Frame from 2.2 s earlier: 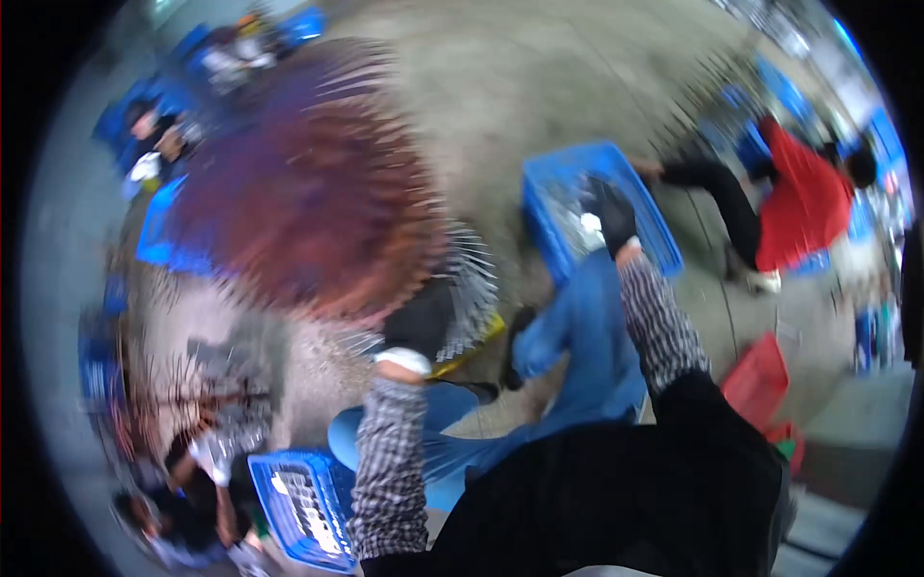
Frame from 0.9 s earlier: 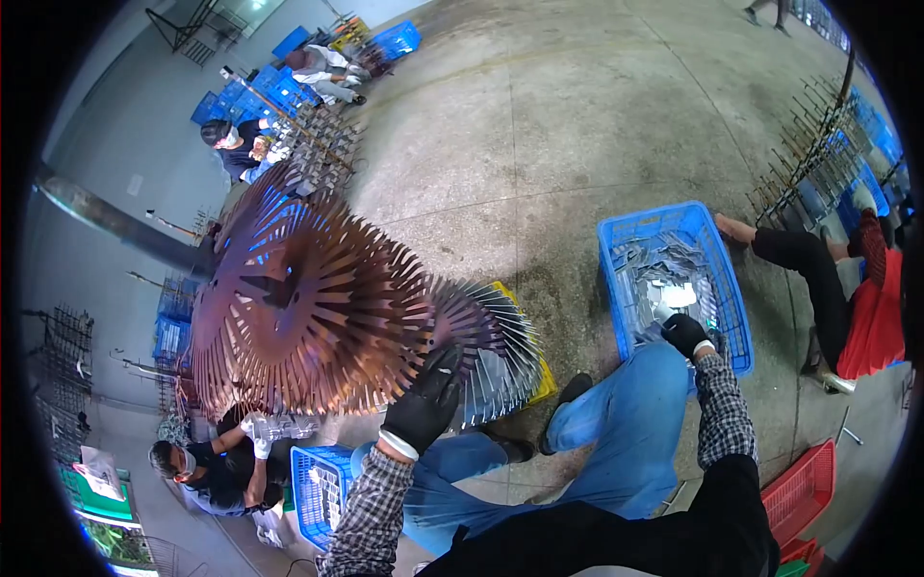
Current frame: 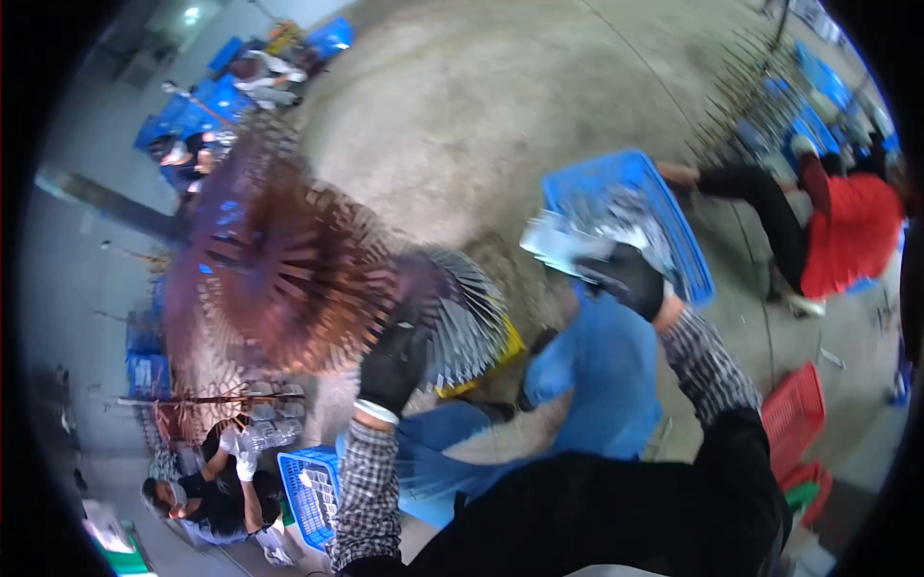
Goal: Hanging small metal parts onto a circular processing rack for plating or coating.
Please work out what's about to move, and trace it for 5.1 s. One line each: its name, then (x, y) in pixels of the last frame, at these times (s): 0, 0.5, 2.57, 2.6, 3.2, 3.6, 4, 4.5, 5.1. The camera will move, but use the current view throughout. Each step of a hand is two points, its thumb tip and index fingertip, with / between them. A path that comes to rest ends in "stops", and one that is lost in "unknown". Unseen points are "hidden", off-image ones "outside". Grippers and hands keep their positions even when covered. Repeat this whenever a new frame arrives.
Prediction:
notched silver metal plate: (563, 242) (503, 356) (478, 292) (478, 292) (475, 287) (475, 289) (470, 293) hidden hidden
left hand: (428, 346)/(431, 318) (472, 376)/(471, 349) (430, 335)/(429, 300) (430, 335)/(429, 300) (448, 317)/(451, 286) (448, 313)/(451, 283) (449, 310)/(451, 285) (427, 336)/(437, 306) (381, 306)/(402, 285)
right hand: (595, 274)/(587, 272) (548, 377)/(521, 349) (486, 312)/(480, 302) (486, 313)/(479, 302) (487, 308)/(479, 296) (490, 310)/(477, 293) (487, 311)/(470, 292) (496, 316)/(476, 293) (653, 228)/(653, 214)

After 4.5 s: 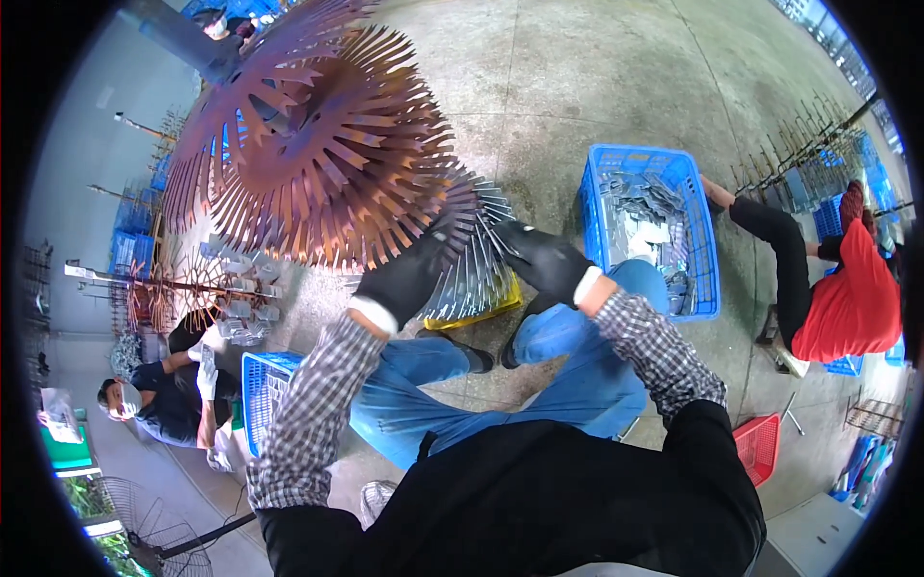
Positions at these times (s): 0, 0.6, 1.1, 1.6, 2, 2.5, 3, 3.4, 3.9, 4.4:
notched silver metal plate: hidden hidden hidden (653, 237) (589, 243) (477, 332) (506, 282) (493, 277) stops
left hand: (446, 256)/(466, 229) (403, 214)/(430, 199) (337, 189)/(327, 185) (325, 221)/(313, 221) (362, 260)/(351, 250) (472, 324)/(469, 323) (392, 299)/(398, 282) (373, 313)/(377, 290) (384, 295)/(391, 268) (432, 274)/(446, 251)
right hand: (516, 258)/(503, 228) (681, 227)/(685, 214) (634, 279)/(649, 256) (682, 239)/(676, 235) (629, 261)/(627, 238) (501, 333)/(509, 302) (499, 308)/(506, 308) (488, 293)/(499, 289) (480, 292)/(488, 289) (482, 281)/(494, 284)

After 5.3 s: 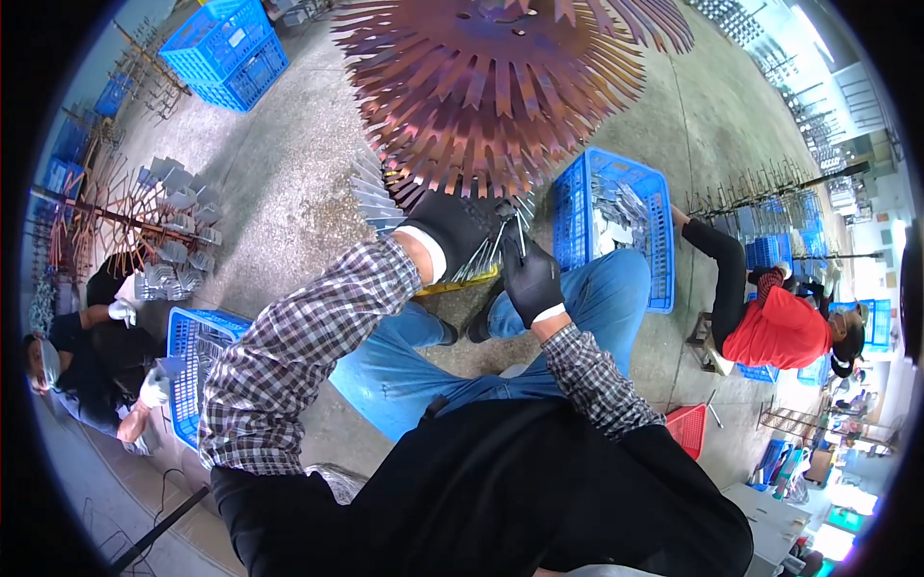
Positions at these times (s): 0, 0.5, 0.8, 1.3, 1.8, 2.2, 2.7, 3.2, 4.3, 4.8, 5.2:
notched silver metal plate: hidden hidden hidden hidden hidden hidden hidden hidden (517, 311) (553, 285) (552, 262)
left hand: (501, 226)/(513, 207) (507, 221)/(519, 199) (502, 217)/(519, 197) (473, 226)/(496, 212) (413, 216)/(424, 192) (410, 229)/(426, 195) (407, 221)/(422, 192) (406, 235)/(423, 204) (499, 335)/(501, 313) (551, 319)/(554, 299) (520, 307)/(536, 281)
right hand: (512, 249)/(511, 236) (513, 250)/(513, 228) (511, 251)/(516, 226) (517, 262)/(523, 229) (606, 272)/(617, 256) (571, 261)/(592, 230) (565, 255)/(575, 257) (597, 256)/(598, 264) (541, 331)/(532, 317) (530, 314)/(539, 288) (546, 275)/(546, 267)

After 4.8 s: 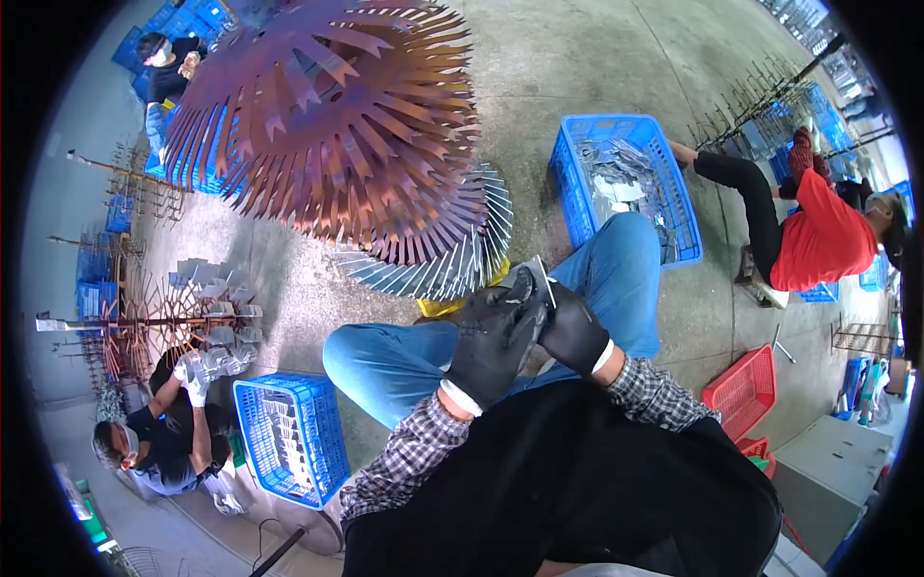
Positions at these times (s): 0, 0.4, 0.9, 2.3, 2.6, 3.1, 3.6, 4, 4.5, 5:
notched silver metal plate: (536, 283) (535, 256) (501, 244) (501, 234) (503, 233) (500, 230) hidden hidden hidden hidden
left hand: (539, 318)/(537, 298) (503, 316)/(512, 286) (432, 304)/(438, 275) (464, 244)/(471, 214) (471, 238)/(481, 211) (473, 233)/(481, 209) (459, 238)/(473, 211) (423, 244)/(431, 216) (408, 248)/(417, 220) (429, 259)/(433, 231)
right hand: (524, 316)/(527, 287) (531, 272)/(531, 263) (498, 256)/(499, 241) (498, 250)/(499, 235) (499, 247)/(498, 227) (499, 246)/(496, 222) (498, 259)/(493, 218) (673, 189)/(676, 178) (634, 230)/(634, 225) (679, 189)/(662, 194)

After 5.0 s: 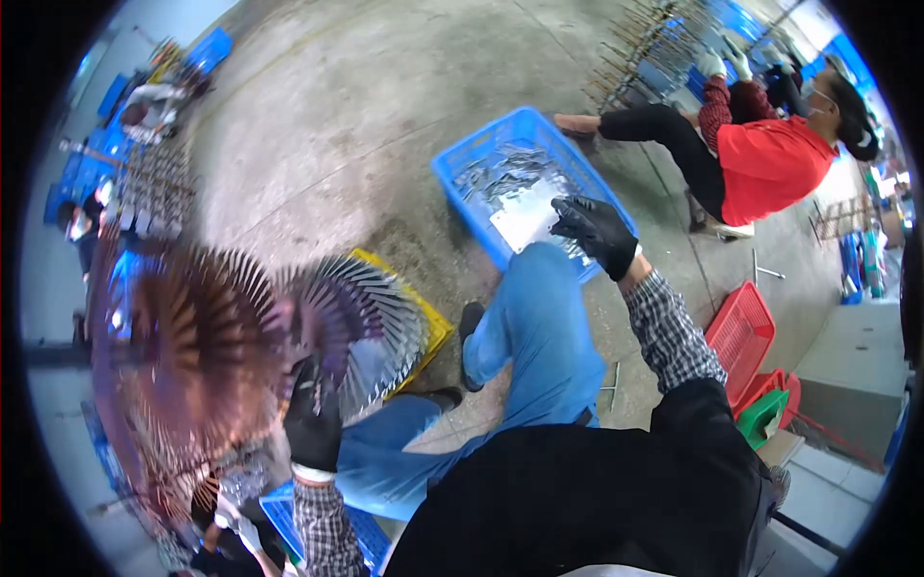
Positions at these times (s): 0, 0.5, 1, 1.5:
notched silver metal plate: (528, 216) (392, 384) (416, 341) (403, 319)
left hand: (333, 393)/(325, 367) (382, 421)/(373, 407) (357, 399)/(351, 379) (349, 397)/(340, 380)
right hand: (571, 200)/(557, 209) (441, 376)/(426, 348) (421, 362)/(429, 350) (409, 333)/(418, 325)

